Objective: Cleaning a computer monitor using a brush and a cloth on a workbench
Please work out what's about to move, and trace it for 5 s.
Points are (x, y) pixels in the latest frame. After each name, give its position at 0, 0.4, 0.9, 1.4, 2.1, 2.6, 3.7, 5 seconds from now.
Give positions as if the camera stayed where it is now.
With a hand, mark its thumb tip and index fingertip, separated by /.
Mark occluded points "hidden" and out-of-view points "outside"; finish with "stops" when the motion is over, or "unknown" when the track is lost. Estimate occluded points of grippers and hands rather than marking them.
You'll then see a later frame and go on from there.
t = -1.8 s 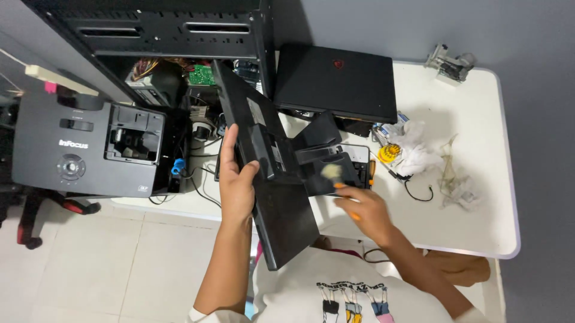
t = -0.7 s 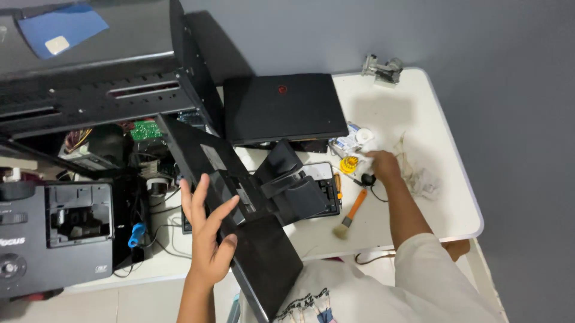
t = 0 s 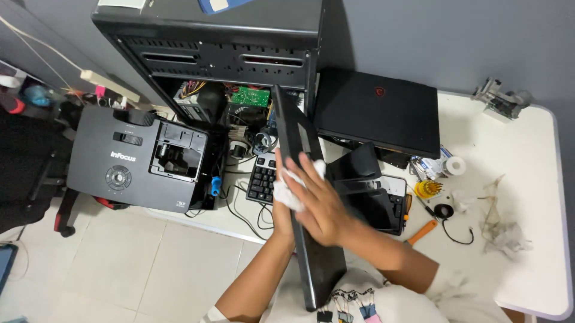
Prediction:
black computer monitor: (307, 193) (311, 189) (315, 191) (312, 194) (316, 189) (313, 192) (321, 190) (308, 195)
white cloth: (289, 190) (331, 171) (381, 164) (312, 169) (324, 206) (333, 157) (353, 179) (373, 185)
left hand: (288, 180)/(273, 154) (301, 181)/(283, 150) (300, 179)/(284, 149) (300, 178)/(286, 151) (303, 179)/(288, 151) (300, 179)/(285, 149) (310, 180)/(295, 146) (297, 185)/(283, 152)
right hand: (295, 215)/(284, 176) (337, 184)/(331, 167) (390, 168)/(387, 170) (314, 170)/(312, 166) (324, 207)/(328, 207) (324, 153)/(324, 151) (352, 187)/(348, 188) (362, 191)/(367, 194)

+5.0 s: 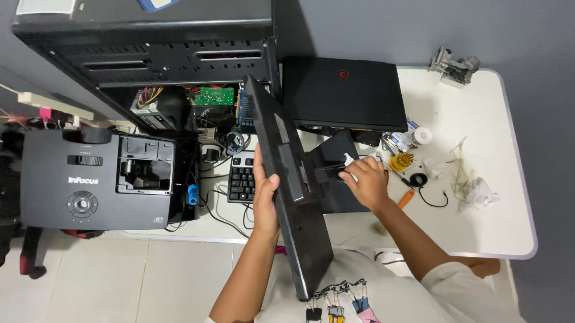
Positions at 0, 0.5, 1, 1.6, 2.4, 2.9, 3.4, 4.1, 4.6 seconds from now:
black computer monitor: (289, 184) (294, 183) (289, 185) (292, 184) (316, 187) (326, 184) (339, 184) (365, 199) (356, 172)
white cloth: (350, 163) (350, 169) (362, 156) (363, 170) (435, 153) (472, 177) (520, 134) (488, 147) (488, 147)
dirty crumpled tissue scraps: (472, 186) (472, 186) (472, 186) (472, 186) (472, 186) (461, 168) (502, 127) (471, 127) (471, 127)
left hand: (276, 176)/(256, 145) (279, 177)/(263, 148) (275, 177)/(259, 151) (272, 178)/(257, 153) (292, 181)/(298, 151) (306, 182)/(306, 152) (319, 175)/(327, 158) (360, 191)/(345, 179) (372, 149)/(345, 155)
right hand: (341, 172)/(347, 174) (343, 178)/(347, 174) (368, 155)/(362, 154) (366, 177)/(366, 166) (431, 175)/(425, 165) (451, 184)/(468, 173) (489, 142)/(507, 134) (394, 225)/(393, 208) (387, 202)/(393, 194)

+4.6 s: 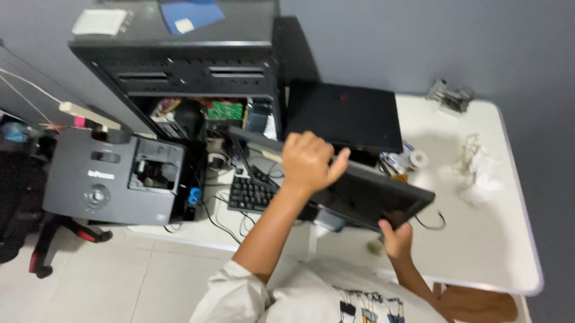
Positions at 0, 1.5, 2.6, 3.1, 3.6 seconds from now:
black computer monitor: (346, 184) (349, 180) (406, 94) (409, 66) (479, 63)
left hand: (349, 153)/(326, 159) (246, 165)/(255, 159) (237, 111)/(243, 92) (244, 156)/(244, 151) (260, 159)/(262, 154)
right hand: (381, 220)/(388, 213) (404, 210)/(406, 211) (484, 101)/(475, 91) (475, 88)/(463, 88) (552, 96)/(534, 105)

